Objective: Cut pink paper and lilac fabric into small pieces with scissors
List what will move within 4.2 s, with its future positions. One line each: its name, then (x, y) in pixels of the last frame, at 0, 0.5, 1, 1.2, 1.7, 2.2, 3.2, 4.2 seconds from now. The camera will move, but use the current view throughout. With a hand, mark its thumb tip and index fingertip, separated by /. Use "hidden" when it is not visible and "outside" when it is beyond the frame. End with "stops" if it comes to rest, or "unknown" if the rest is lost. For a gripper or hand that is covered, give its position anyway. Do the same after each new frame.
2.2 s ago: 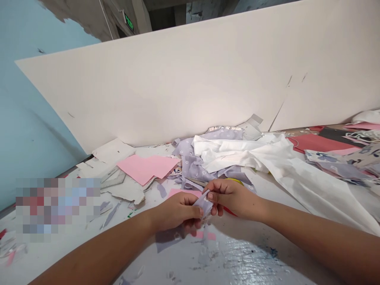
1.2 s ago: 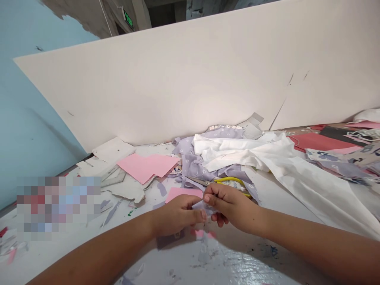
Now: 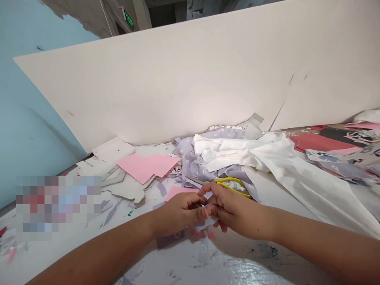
small lilac floral fabric piece: (205, 221) (204, 211) (203, 196) (203, 195) (202, 205) (197, 194) (183, 179) (189, 184)
left hand: (211, 211)/(209, 218) (210, 211)/(204, 213) (203, 196)/(198, 200) (202, 195)/(200, 199) (206, 205)/(205, 209) (200, 192)/(199, 197) (184, 175)/(186, 182) (189, 179)/(190, 184)
right hand: (210, 205)/(202, 200) (210, 204)/(201, 192) (206, 191)/(209, 192) (206, 190)/(210, 192) (203, 199)/(208, 199) (217, 186)/(221, 188) unknown

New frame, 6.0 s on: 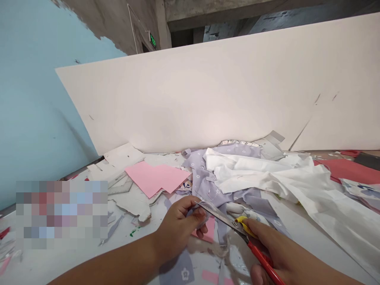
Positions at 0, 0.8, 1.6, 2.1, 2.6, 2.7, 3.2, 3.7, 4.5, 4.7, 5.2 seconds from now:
small lilac floral fabric piece: (204, 210) (204, 212) (202, 211) (201, 213) (200, 216) (200, 216) (200, 217) (200, 217) (198, 214) (198, 214) (222, 239)
red and yellow scissors: (242, 232) (242, 231) (242, 230) (242, 231) (242, 233) (242, 233) (242, 232) (243, 231) (245, 227) (246, 222) (246, 213)
left hand: (206, 210)/(205, 214) (205, 209)/(205, 215) (205, 207)/(204, 216) (199, 202)/(201, 216) (199, 200)/(200, 218) (198, 200)/(199, 217) (198, 201)/(199, 217) (198, 201)/(200, 217) (196, 200)/(197, 217) (197, 199)/(198, 216) (227, 227)/(223, 244)
right hand: (254, 270)/(250, 253) (248, 259)/(250, 257) (244, 252)/(252, 252) (244, 253)/(254, 253) (246, 256)/(251, 254) (247, 256)/(252, 255) (248, 255)/(257, 258) (249, 252)/(260, 259) (245, 245)/(259, 254) (240, 238)/(258, 246) (231, 234)/(238, 240)

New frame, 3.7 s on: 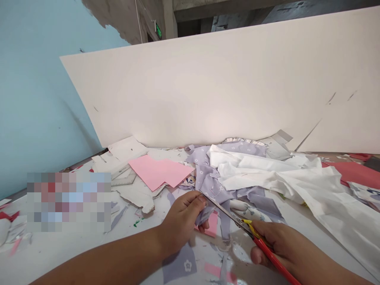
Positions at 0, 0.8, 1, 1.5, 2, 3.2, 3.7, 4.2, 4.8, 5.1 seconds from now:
small lilac floral fabric piece: (205, 212) (204, 209) (204, 209) (227, 235) (230, 234) (230, 238) (230, 226) (227, 220) (232, 217) (231, 216)
red and yellow scissors: (248, 228) (250, 225) (251, 220) (253, 211) (260, 207) (255, 206) (262, 207) (253, 208) (260, 205) (261, 205)
left hand: (204, 196)/(205, 213) (202, 195)/(202, 212) (202, 194)/(203, 211) (232, 224)/(227, 240) (239, 241)/(231, 240) (234, 222)/(234, 229) (241, 234)/(234, 233) (237, 222)/(231, 222) (231, 223)/(232, 226) (230, 223)/(229, 226)
right hand: (254, 249)/(264, 257) (249, 242)/(263, 251) (245, 235)/(263, 244) (237, 231)/(243, 237) (242, 225)/(252, 229) (236, 228)/(244, 224) (239, 216)/(245, 222) (234, 224)/(242, 224) (239, 218)/(245, 218) (240, 217)/(242, 218)

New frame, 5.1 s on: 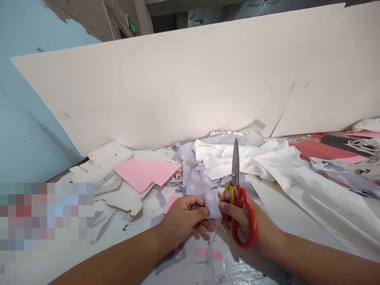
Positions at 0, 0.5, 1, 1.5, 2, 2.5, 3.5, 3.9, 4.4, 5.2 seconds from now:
small lilac floral fabric piece: (212, 203) (211, 201) (215, 203) (217, 205) (216, 206) (217, 206) (211, 208) (209, 205) (207, 204) (190, 189)
red and yellow scissors: (236, 188) (235, 190) (236, 191) (236, 193) (235, 194) (236, 194) (231, 200) (233, 196) (230, 194) (227, 192)
left hand: (211, 208)/(212, 212) (210, 206)/(206, 206) (215, 222)/(215, 216) (213, 221)/(218, 221) (212, 220)/(218, 218) (211, 217)/(216, 216) (214, 209)/(208, 213) (214, 206)/(208, 209) (217, 211)/(212, 210) (197, 192)/(194, 195)
right hand: (220, 202)/(222, 203) (219, 210)/(223, 209) (221, 214)/(226, 207) (222, 219)/(226, 213) (222, 220)/(226, 211) (218, 210)/(226, 209) (216, 214)/(224, 213) (217, 212)/(224, 210) (215, 212)/(224, 211) (227, 223)/(227, 209)

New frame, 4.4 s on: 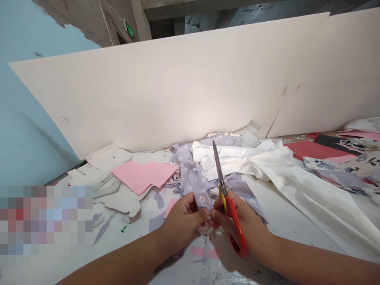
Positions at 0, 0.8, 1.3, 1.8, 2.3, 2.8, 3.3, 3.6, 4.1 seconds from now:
small lilac floral fabric piece: (203, 203) (186, 189) (202, 202) (205, 210) (214, 222) (213, 227) (210, 219) (184, 189) (192, 186)
red and yellow scissors: (224, 193) (222, 191) (222, 195) (225, 201) (229, 199) (229, 200) (231, 200) (233, 190) (222, 191)
left hand: (213, 209)/(208, 209) (194, 193)/(191, 195) (214, 209)/(207, 207) (215, 214)/(211, 212) (223, 227)/(217, 223) (217, 218)/(208, 229) (217, 220)/(210, 219) (190, 190)/(189, 188) (197, 183)/(196, 181)
right hand: (211, 211)/(219, 210) (221, 221)/(222, 208) (211, 214)/(218, 204) (213, 217)/(218, 206) (215, 212)/(223, 206) (214, 213)/(222, 208) (216, 209)/(224, 205) (227, 197)/(223, 195) (203, 197)/(212, 191)

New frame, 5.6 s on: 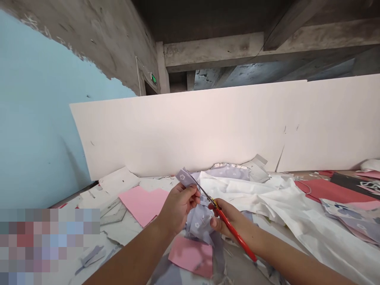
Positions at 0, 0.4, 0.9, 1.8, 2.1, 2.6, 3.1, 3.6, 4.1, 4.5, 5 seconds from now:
red and yellow scissors: (215, 204) (213, 207) (215, 210) (214, 210) (213, 211) (212, 214) stops
left hand: (197, 184)/(195, 189) (197, 188)/(196, 192) (197, 189)/(197, 193) (196, 189)/(196, 194) (195, 190)/(196, 194) (195, 191)/(194, 195) (195, 193)/(195, 196) (198, 193)/(197, 197) (198, 193)/(197, 197) (195, 194)/(192, 196) (197, 196)/(197, 199)
right hand: (209, 219)/(210, 213) (205, 222)/(214, 220) (205, 215)/(215, 222) (205, 219)/(220, 225) (204, 221)/(221, 227) (207, 227)/(211, 230) (206, 221)/(213, 233) (206, 220)/(219, 236) (206, 222)/(221, 238) (207, 230)/(208, 235) (206, 224)/(215, 236)

